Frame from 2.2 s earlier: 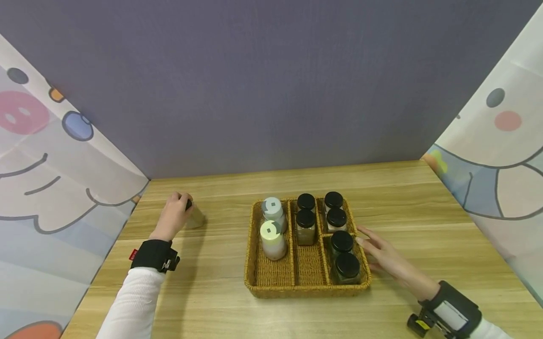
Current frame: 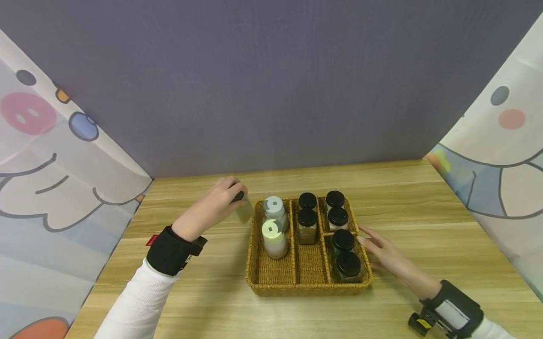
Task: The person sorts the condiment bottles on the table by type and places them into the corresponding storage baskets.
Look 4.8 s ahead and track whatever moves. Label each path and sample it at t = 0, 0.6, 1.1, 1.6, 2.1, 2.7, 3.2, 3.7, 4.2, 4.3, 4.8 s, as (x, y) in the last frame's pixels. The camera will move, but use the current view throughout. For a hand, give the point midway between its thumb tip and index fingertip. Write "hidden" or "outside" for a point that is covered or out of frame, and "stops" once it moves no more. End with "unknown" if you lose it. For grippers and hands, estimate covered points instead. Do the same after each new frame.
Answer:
spice jar with black lid: (243, 207) (263, 206) (280, 211) (297, 221) (307, 235) (310, 250) (310, 255) stops
left hand: (244, 202) (266, 199) (286, 205) (307, 218) (319, 234) (321, 250) (321, 258) stops

